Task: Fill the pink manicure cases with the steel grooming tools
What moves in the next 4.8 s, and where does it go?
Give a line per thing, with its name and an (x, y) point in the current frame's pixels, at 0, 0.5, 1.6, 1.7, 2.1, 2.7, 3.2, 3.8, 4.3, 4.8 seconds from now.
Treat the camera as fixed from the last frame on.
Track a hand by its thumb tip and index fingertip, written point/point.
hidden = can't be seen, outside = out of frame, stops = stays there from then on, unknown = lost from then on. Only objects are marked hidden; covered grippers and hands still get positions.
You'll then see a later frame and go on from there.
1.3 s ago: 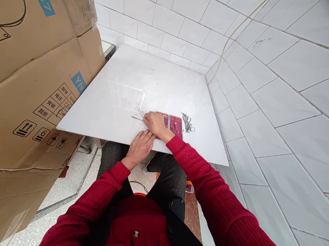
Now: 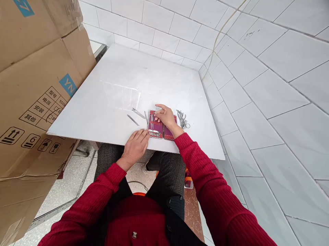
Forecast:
right hand: (156, 115)/(154, 106) (155, 113)/(152, 112) (137, 119)/(137, 122) (138, 119)/(137, 121) (142, 118)/(140, 120) (158, 115)/(156, 107) (157, 116)/(153, 112) (160, 120)/(156, 115) (160, 116)/(154, 113) (156, 125)/(155, 118)

